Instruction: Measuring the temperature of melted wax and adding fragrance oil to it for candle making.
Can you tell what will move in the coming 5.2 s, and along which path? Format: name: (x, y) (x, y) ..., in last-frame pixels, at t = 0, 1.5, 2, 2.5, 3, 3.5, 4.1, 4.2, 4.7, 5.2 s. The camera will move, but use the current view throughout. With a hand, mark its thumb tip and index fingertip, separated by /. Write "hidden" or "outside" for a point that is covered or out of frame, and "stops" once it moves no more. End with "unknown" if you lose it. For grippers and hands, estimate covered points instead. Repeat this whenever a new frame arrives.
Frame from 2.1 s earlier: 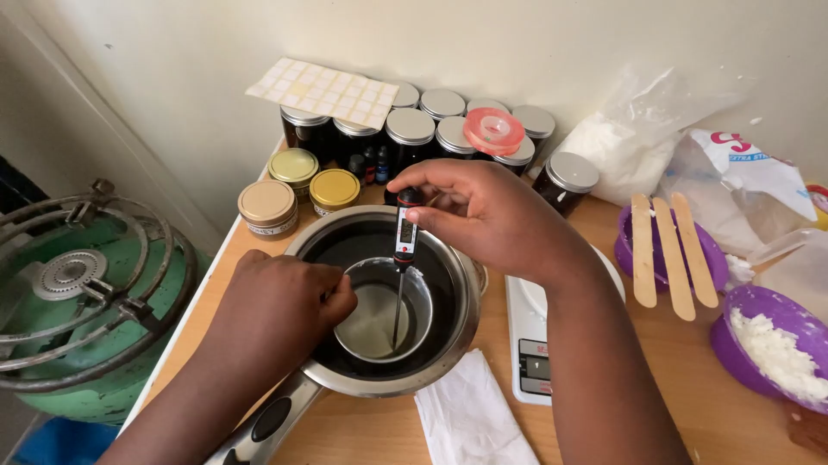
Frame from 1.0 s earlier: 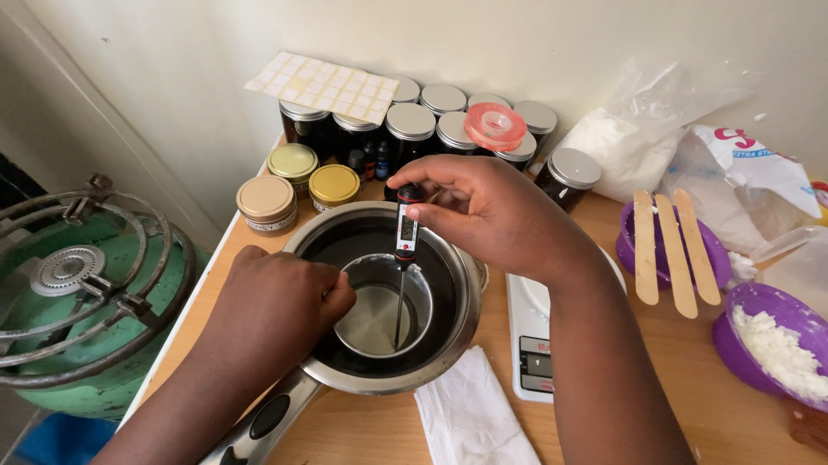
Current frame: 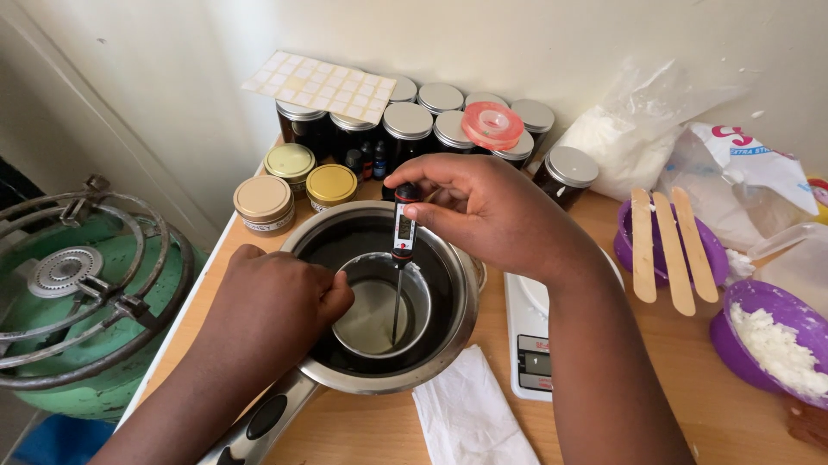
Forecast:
left hand: (343, 275)/(306, 321) (348, 271)/(329, 298) (350, 271)/(329, 300) (346, 274)/(359, 249) (347, 274)/(370, 245) (346, 276)/(372, 248) (346, 278)/(371, 255) stops

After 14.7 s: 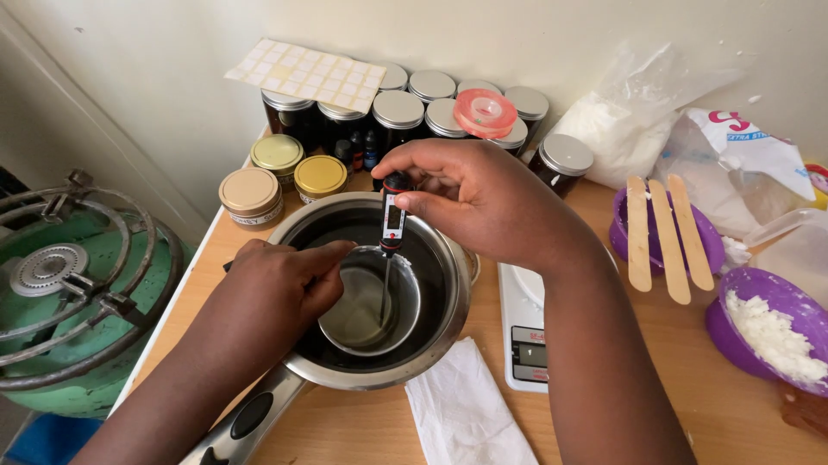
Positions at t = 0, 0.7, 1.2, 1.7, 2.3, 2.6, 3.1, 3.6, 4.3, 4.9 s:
digital probe thermometer: (392, 226) (392, 227) (391, 224) (410, 211) (517, 227) (552, 202) (533, 188) (465, 215) (453, 215) (453, 215)
metal mug: (369, 301) (369, 302) (368, 302) (371, 300) (373, 294) (369, 289) (371, 286) (373, 284) (363, 278) (365, 228)
left hand: (331, 273)/(355, 251) (329, 272)/(355, 250) (330, 272)/(358, 250) (331, 270)/(353, 249) (331, 265)/(350, 252) (328, 263)/(346, 246) (339, 256)/(348, 246) (338, 251)/(345, 249) (328, 248)/(345, 233) (210, 195)/(237, 163)
right hand: (393, 200)/(373, 177) (392, 201)/(373, 177) (392, 200)/(372, 176) (421, 185)/(397, 152) (556, 218)/(557, 175) (598, 177)/(591, 157) (569, 180)/(571, 175) (486, 201)/(488, 193) (354, 341)/(340, 200) (360, 283)/(364, 137)

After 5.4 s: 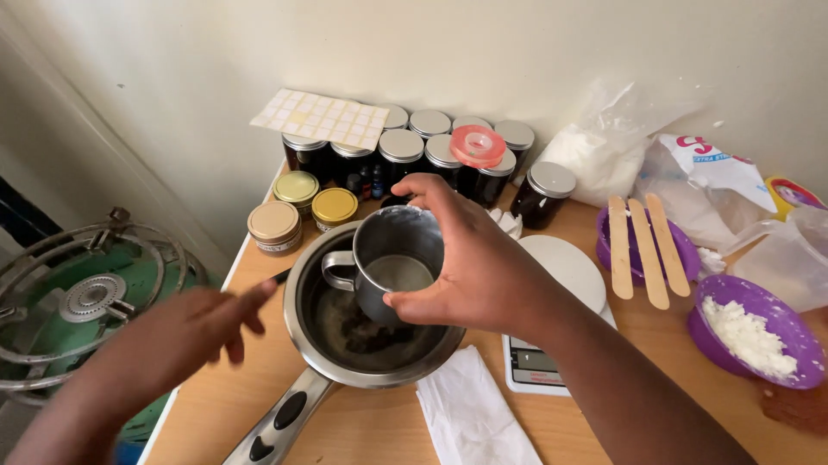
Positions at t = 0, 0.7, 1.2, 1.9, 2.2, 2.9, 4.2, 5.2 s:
metal mug: (397, 265) (410, 267) (446, 249) (552, 240) (563, 251) stops
steel saucepan with handle: (370, 313) (367, 308) (369, 306) (375, 305) (375, 305) (375, 305) hidden (57, 226)
folded white cloth: (471, 412) (471, 412) (471, 412) (471, 412) (470, 408) (474, 391) stops
left hand: (271, 284)/(264, 348) (312, 400)/(332, 427) (301, 388)/(330, 427) (319, 423)/(358, 397) outside/(455, 444) (397, 431)/(406, 383) unknown
right hand: (391, 303)/(393, 198) (402, 314)/(409, 223) (450, 264)/(474, 190) (543, 249)/(577, 187) (550, 256)/(592, 209) (543, 248)/(595, 193) (493, 267)/(484, 256) (466, 293)/(460, 291)

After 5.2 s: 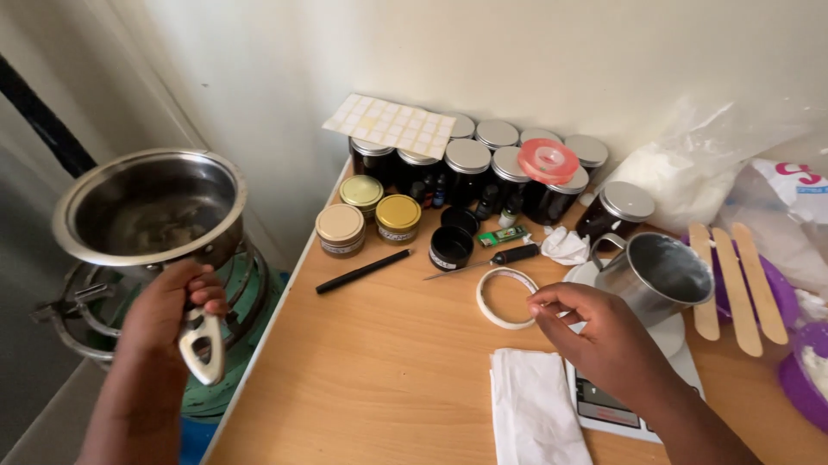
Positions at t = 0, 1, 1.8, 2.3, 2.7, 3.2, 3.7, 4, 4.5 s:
steel saucepan with handle: (153, 213) (129, 236) (119, 243) (107, 248) (112, 245) stops
left hand: (206, 268)/(192, 275) (224, 264)/(212, 280) (215, 266)/(204, 281) (207, 266)/(197, 281) (211, 264)/(200, 277) (207, 261)/(200, 270) (205, 256)/(200, 263) (215, 260)/(213, 258) (194, 247)/(203, 257)
right hand: (536, 313)/(528, 309) (530, 324)/(522, 328) (532, 319)/(525, 324) (532, 320)/(525, 326) (532, 320)/(526, 329) (528, 323)/(526, 335) stops

